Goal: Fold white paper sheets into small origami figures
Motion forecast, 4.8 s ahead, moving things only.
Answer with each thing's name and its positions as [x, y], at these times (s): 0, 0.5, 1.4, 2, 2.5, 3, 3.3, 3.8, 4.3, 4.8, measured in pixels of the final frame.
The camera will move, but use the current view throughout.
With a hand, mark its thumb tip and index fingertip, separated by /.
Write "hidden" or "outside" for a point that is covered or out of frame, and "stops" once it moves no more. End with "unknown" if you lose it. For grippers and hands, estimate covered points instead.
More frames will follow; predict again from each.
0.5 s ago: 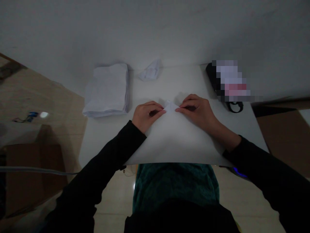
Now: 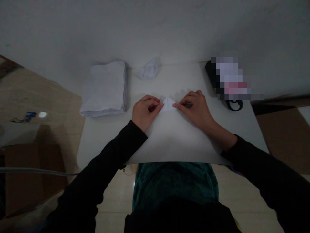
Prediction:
white folded origami paper: [168, 104] [168, 105] [169, 106] [166, 107] [175, 106] [168, 106] [165, 107] [170, 99] [168, 103] [175, 104]
left hand: [163, 105]/[161, 108] [164, 106]/[160, 108] [163, 108]/[170, 107] [170, 109]/[167, 107] [168, 111]/[174, 112] [155, 119]/[159, 116] [154, 117]/[156, 115] [170, 101]/[167, 88] [169, 89]/[164, 101] [174, 95]/[173, 90]
right hand: [173, 104]/[179, 108] [173, 103]/[179, 108] [174, 102]/[179, 104] [179, 115]/[171, 112] [184, 111]/[177, 112] [184, 112]/[179, 114] [170, 113]/[172, 109] [175, 103]/[170, 101] [171, 105]/[168, 107] [175, 99]/[176, 102]

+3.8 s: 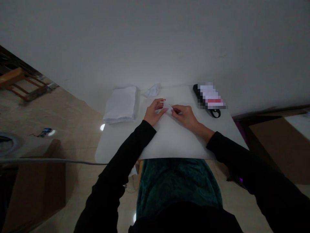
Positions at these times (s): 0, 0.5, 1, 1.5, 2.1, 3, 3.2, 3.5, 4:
white folded origami paper: [168, 109] [167, 111] [171, 112] [172, 112] [172, 114] [172, 106] stops
left hand: [168, 110]/[165, 102] [166, 102]/[164, 110] [170, 106]/[169, 103] [171, 107]/[165, 107] [171, 108]/[165, 108] [168, 104]/[160, 106] [166, 103]/[159, 106] [169, 106]/[164, 107] [174, 110]/[168, 109]
right hand: [171, 112]/[168, 111] [168, 112]/[167, 114] [170, 108]/[172, 111] [171, 109]/[176, 119] [168, 116]/[173, 125] [169, 112]/[175, 122] [168, 113]/[176, 123] stops

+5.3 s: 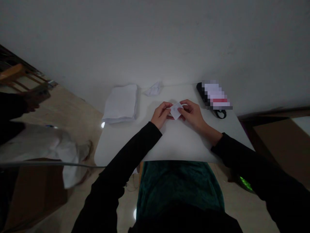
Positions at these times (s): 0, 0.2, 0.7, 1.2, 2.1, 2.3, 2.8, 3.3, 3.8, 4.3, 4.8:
left hand: [173, 109]/[172, 108] [171, 107]/[172, 106] [171, 105]/[170, 106] [176, 112]/[168, 97] [178, 112]/[174, 108] [176, 110]/[172, 108] [174, 108]/[170, 109] [171, 105]/[166, 108] [175, 109]/[169, 110] [177, 111]/[170, 112] [176, 109]/[172, 109]
right hand: [177, 109]/[178, 107] [176, 109]/[175, 106] [174, 114]/[173, 106] [177, 108]/[178, 101] [180, 104]/[182, 104] [179, 105]/[179, 105] [178, 107]/[179, 109] [177, 107]/[179, 114] [178, 106]/[182, 112] [172, 114]/[178, 119] [176, 110]/[175, 112]

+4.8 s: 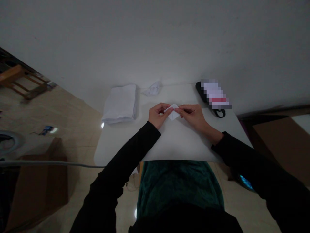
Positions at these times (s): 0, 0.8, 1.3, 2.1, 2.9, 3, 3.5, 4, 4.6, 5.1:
white folded origami paper: [173, 112] [172, 112] [173, 116] [174, 119] [174, 116] [174, 116] [173, 116] [174, 115] [171, 116] [169, 116]
left hand: [175, 109]/[171, 108] [175, 110]/[171, 112] [175, 114]/[173, 115] [175, 119]/[176, 119] [176, 117]/[175, 117] [176, 117]/[175, 117] [176, 117]/[175, 116] [175, 117]/[176, 117] [174, 117]/[173, 117] [169, 116]/[171, 116]
right hand: [175, 110]/[174, 112] [175, 112]/[175, 112] [178, 113]/[179, 113] [180, 115]/[179, 116] [179, 115]/[178, 116] [179, 114]/[178, 116] [179, 114]/[176, 116] [179, 115]/[177, 116] [178, 115]/[174, 116] [171, 115]/[170, 116]

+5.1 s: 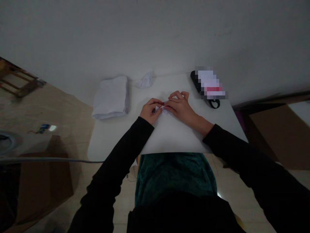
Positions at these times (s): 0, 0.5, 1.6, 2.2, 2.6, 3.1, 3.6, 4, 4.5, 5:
white folded origami paper: [162, 109] [162, 111] [157, 115] [155, 115] [153, 115] [152, 115] [152, 115] [152, 118] [153, 116] [164, 100]
left hand: [162, 109]/[164, 109] [154, 112]/[162, 113] [149, 91]/[163, 98] [142, 92]/[162, 103] [134, 93]/[156, 98] [138, 94]/[157, 101] [139, 95]/[157, 102] [141, 93]/[159, 104] [143, 94]/[159, 102] [166, 109]/[164, 95]
right hand: [164, 107]/[164, 109] [166, 110]/[165, 114] [153, 114]/[153, 113] [154, 118]/[153, 119] [152, 116]/[154, 121] [153, 116]/[151, 120] [152, 119]/[152, 119] [151, 119]/[152, 120] [153, 117]/[160, 119] [164, 100]/[166, 104]

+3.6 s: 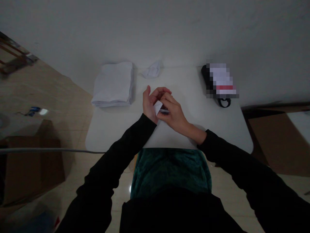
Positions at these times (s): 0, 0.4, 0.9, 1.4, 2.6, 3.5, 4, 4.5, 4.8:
white folded origami paper: [159, 108] [159, 112] [160, 109] [174, 93] [166, 106] [170, 103] [168, 97] stops
left hand: [147, 84]/[167, 94] [150, 82]/[168, 97] [152, 83]/[168, 95] [176, 103]/[174, 87] [167, 94]/[167, 93] [171, 93]/[166, 95] [169, 96]/[170, 103] [170, 99]/[172, 93] [168, 92]/[167, 93]
right hand: [158, 112]/[158, 112] [157, 112]/[158, 114] [160, 110]/[168, 113] [173, 93]/[175, 97] [168, 97]/[171, 103] [171, 91]/[170, 97] [171, 100]/[171, 97] [170, 99]/[171, 92] [168, 96]/[170, 98]

